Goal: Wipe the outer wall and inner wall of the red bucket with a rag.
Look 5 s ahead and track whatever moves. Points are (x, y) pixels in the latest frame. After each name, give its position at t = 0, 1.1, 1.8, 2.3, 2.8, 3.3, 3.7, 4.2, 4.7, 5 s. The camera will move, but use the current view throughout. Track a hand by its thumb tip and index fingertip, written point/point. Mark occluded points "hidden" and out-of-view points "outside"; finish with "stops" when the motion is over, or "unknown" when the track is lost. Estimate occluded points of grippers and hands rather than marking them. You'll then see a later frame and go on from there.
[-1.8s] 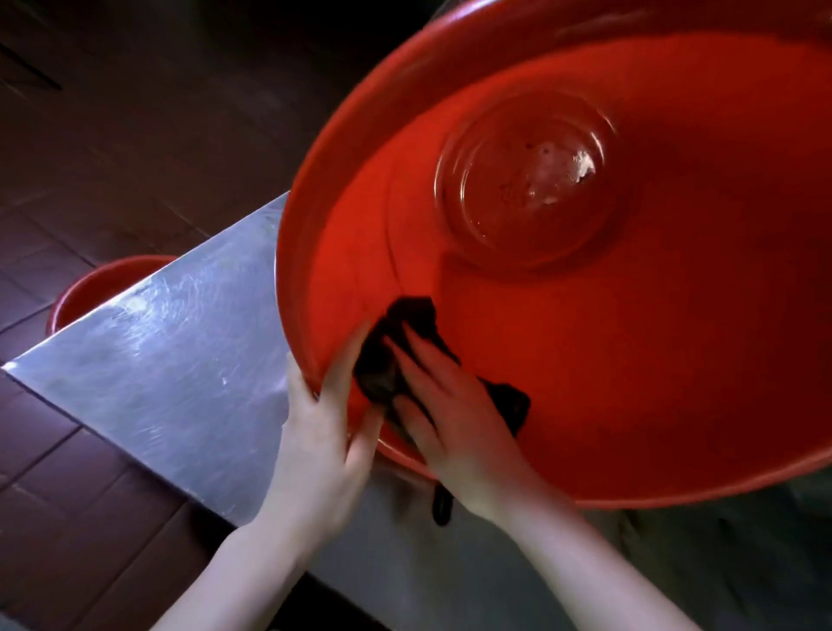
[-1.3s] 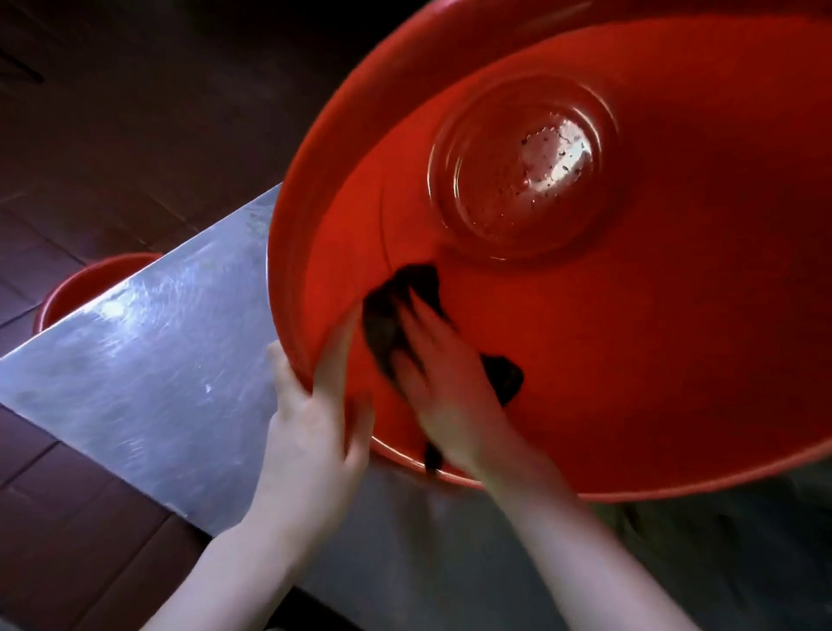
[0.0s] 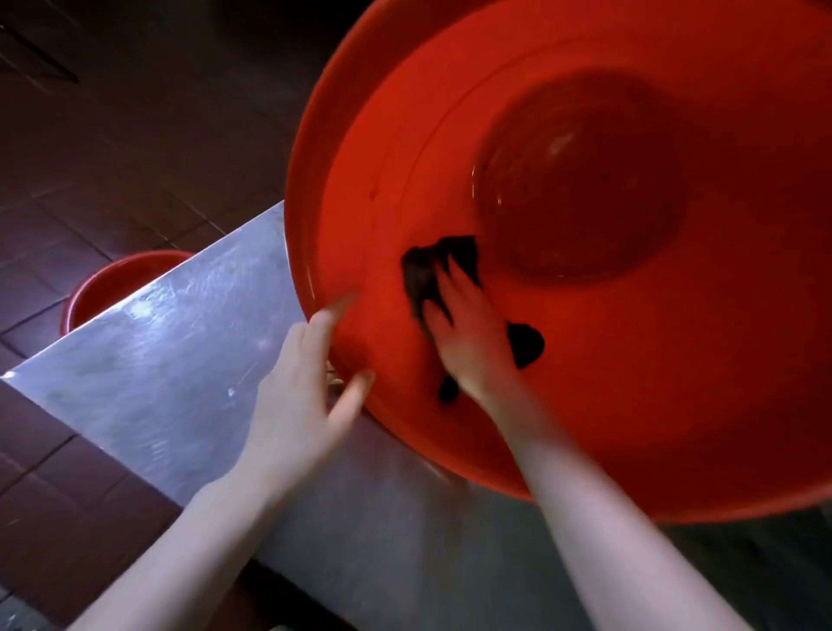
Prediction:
red bucket with wire handle: (585, 241) (594, 274) (610, 245) (611, 260) (589, 250) (593, 251) (635, 270) (623, 316) (588, 269) (568, 254)
dark rag: (455, 299) (482, 310) (490, 286) (516, 364) (482, 387) (483, 415) (514, 303) (519, 385) (513, 403) (508, 305)
left hand: (373, 367)/(361, 294) (360, 372)/(377, 295) (378, 385)/(361, 300) (378, 402)/(377, 314) (377, 400)/(377, 313) (378, 404)/(378, 312) (369, 316)/(377, 259) (395, 426)/(388, 342) (375, 410)/(362, 334) (372, 403)/(361, 335)
right hand: (422, 300)/(430, 263) (450, 300)/(457, 273) (463, 270)/(471, 248) (476, 367)/(470, 327) (450, 410)/(436, 351) (448, 453)/(424, 387) (486, 288)/(493, 266) (485, 382)/(481, 341) (471, 416)/(460, 365) (463, 305)/(467, 276)

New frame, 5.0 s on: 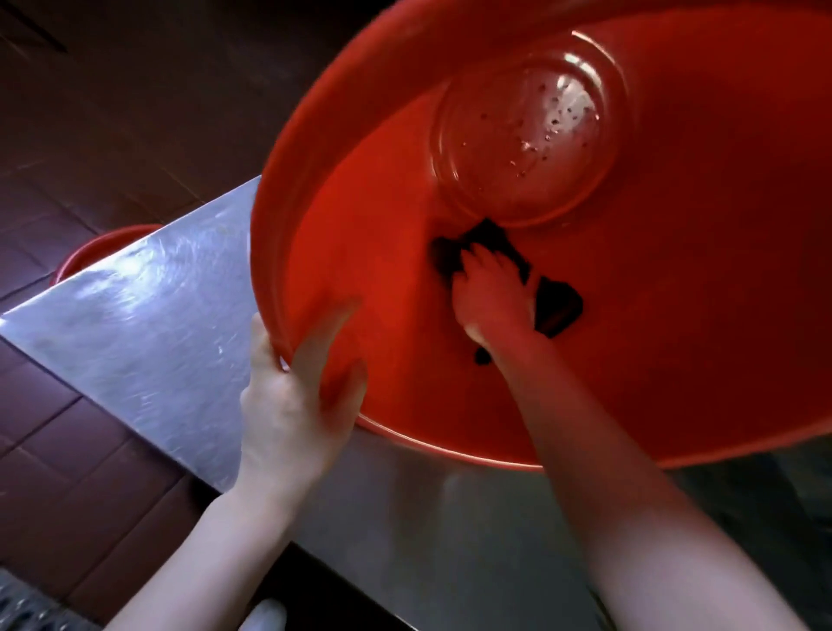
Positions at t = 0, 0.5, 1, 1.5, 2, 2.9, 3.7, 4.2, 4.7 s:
red bucket with wire handle: (559, 215) (610, 221) (647, 251) outside outside outside (831, 130) (824, 140) outside
dark rag: (501, 280) (531, 290) (444, 369) (505, 352) (602, 413) (598, 370) (710, 184) (550, 219) (602, 231)
left hand: (362, 361)/(353, 293) (352, 274)/(387, 219) (393, 358)/(419, 271) (494, 291)/(595, 155) (725, 207)/outside (738, 82)/outside outside outside (664, 57)/(751, 11)
right hand: (456, 279)/(461, 251) (499, 282)/(499, 260) (408, 379)/(408, 316) (473, 338)/(470, 303) (571, 369)/(547, 371) (590, 361)/(563, 306) (707, 167)/(736, 148) (521, 254)/(514, 240) (569, 235)/(553, 223)

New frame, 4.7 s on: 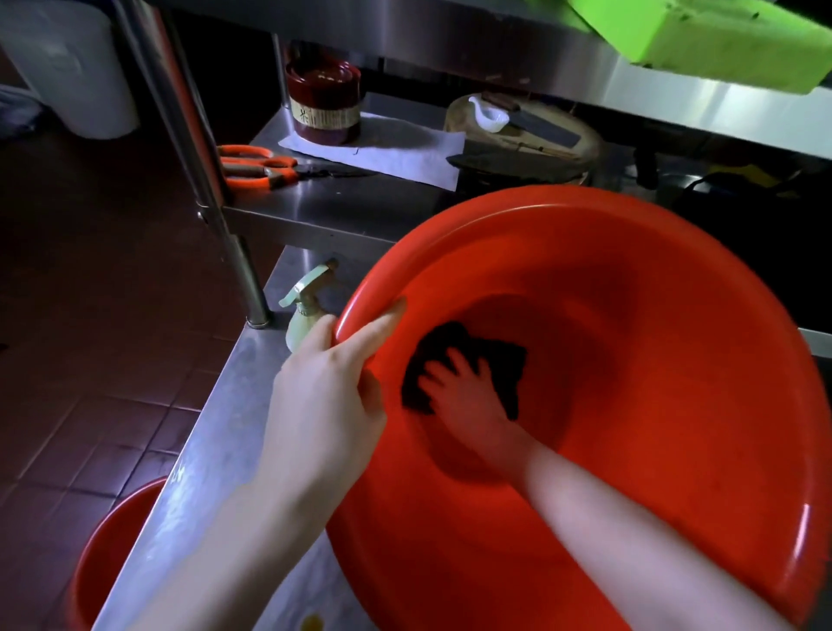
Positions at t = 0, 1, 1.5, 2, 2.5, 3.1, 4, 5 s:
red bucket with wire handle: (572, 416) (570, 439) (583, 473) (566, 457) (570, 471) (596, 479) (615, 486) (636, 495)
dark rag: (465, 368) (450, 393) (458, 374) (453, 389) (507, 429) (511, 434) (505, 467) (469, 349)
left hand: (349, 380)/(401, 299) (357, 380)/(418, 310) (365, 397)/(422, 332) (347, 390)/(407, 327) (363, 396)/(415, 332) (381, 428)/(431, 360) (393, 439)/(439, 364) (398, 436)/(447, 372)
right hand: (434, 398)/(420, 381) (449, 459)/(440, 455) (423, 412)/(406, 398) (437, 436)/(425, 435) (495, 423)/(536, 412) (497, 437)/(518, 417) (487, 457)/(483, 455) (506, 329)/(507, 321)

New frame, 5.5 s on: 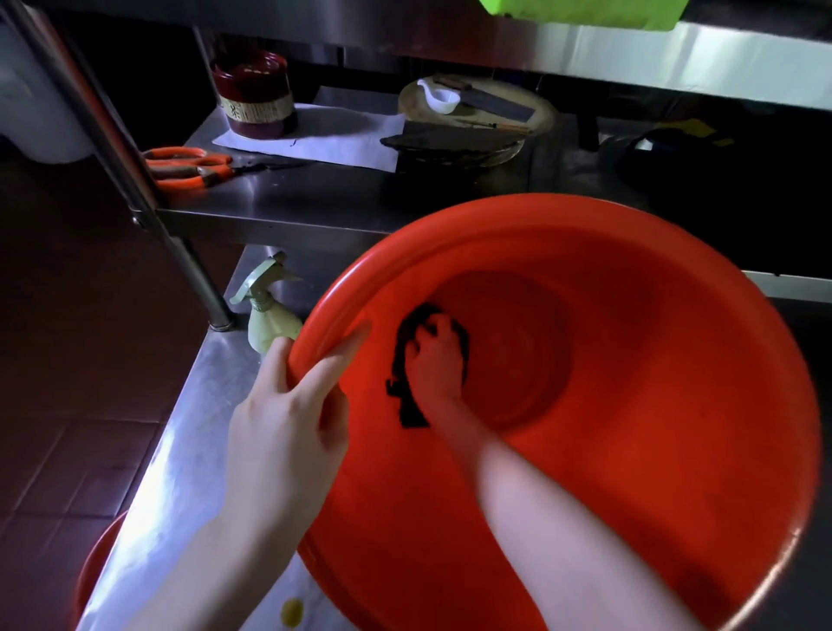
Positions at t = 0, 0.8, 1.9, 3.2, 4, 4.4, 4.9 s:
red bucket with wire handle: (553, 416) (542, 407) (542, 456) outside outside outside outside
dark rag: (422, 362) (446, 355) (494, 514) outside outside outside outside
left hand: (326, 395)/(362, 327) (333, 407)/(361, 330) (343, 423)/(366, 348) outside unknown
right hand: (413, 351)/(414, 347) (435, 382)/(425, 361) (455, 475)/(444, 448) outside unknown

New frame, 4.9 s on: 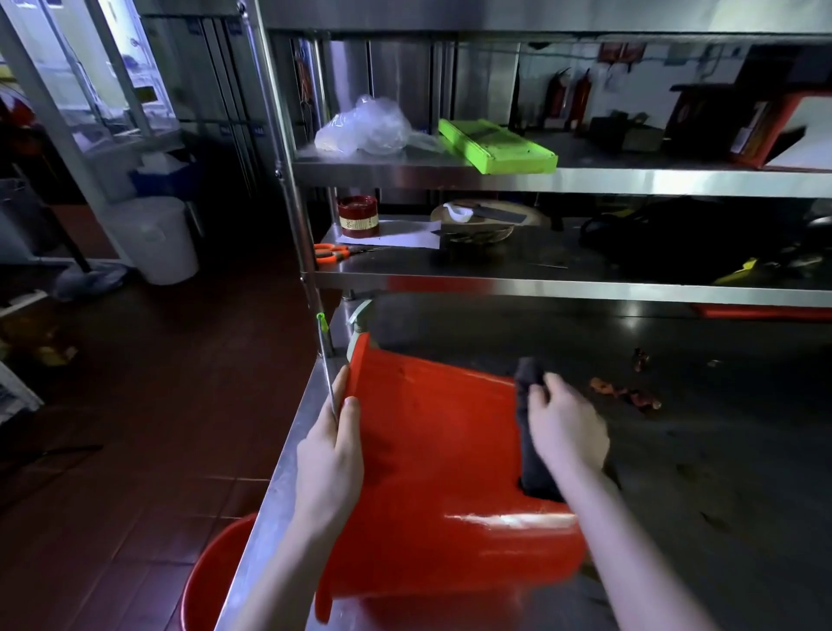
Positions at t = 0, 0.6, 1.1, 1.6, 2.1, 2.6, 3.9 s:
red bucket with wire handle: (449, 475) (443, 476) (460, 480) (457, 498) (471, 468) (463, 463) (463, 451)
dark rag: (543, 432) (491, 434) (515, 426) (436, 473) (446, 437) (437, 428) (502, 427)
left hand: (349, 395)/(347, 359) (338, 410)/(340, 372) (348, 472)/(348, 424) (377, 370)/(360, 330) (383, 413)/(346, 348) (372, 420)/(349, 352) (379, 471)/(372, 363)
right hand: (545, 384)/(546, 382) (449, 388)/(452, 385) (479, 367)/(477, 381) (388, 465)/(381, 426) (399, 421)/(398, 397) (387, 410)/(387, 387) (458, 399)/(461, 387)

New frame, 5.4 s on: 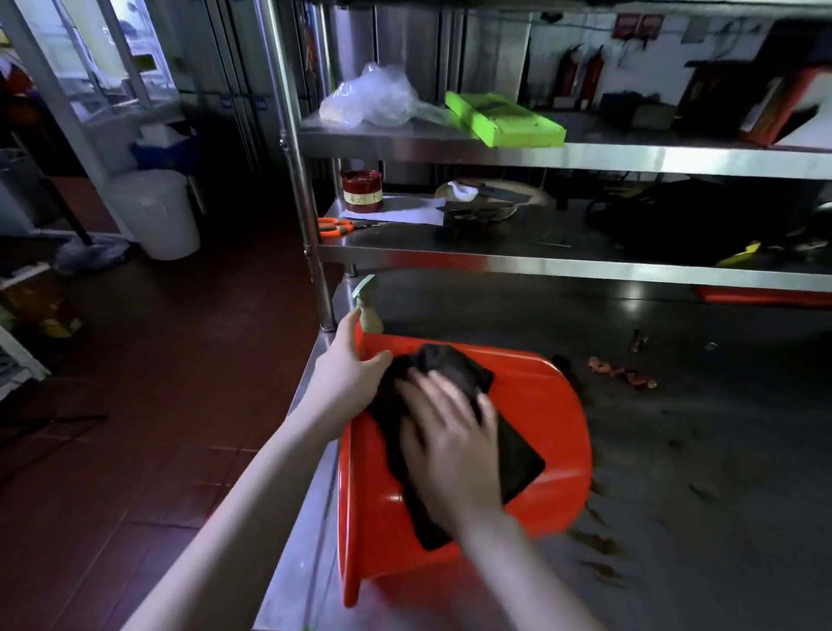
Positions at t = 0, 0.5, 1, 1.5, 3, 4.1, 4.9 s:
red bucket with wire handle: (458, 455) (449, 451) (439, 445) (430, 457) (458, 436) (475, 460) (433, 451)
dark rag: (449, 440) (432, 411) (431, 399) (413, 391) (519, 402) (479, 418) (533, 412)
left hand: (388, 347)/(362, 300) (372, 428)/(365, 325) (366, 439)/(341, 339) (349, 421)/(328, 370) (379, 398)/(362, 345) (391, 361)/(385, 336) (346, 427)/(336, 370)
right hand: (408, 419)/(402, 386) (379, 391)/(378, 362) (380, 373)/(381, 354) (355, 356)/(358, 349) (490, 352)/(491, 362) (425, 379)/(430, 370) (517, 357)/(521, 365)

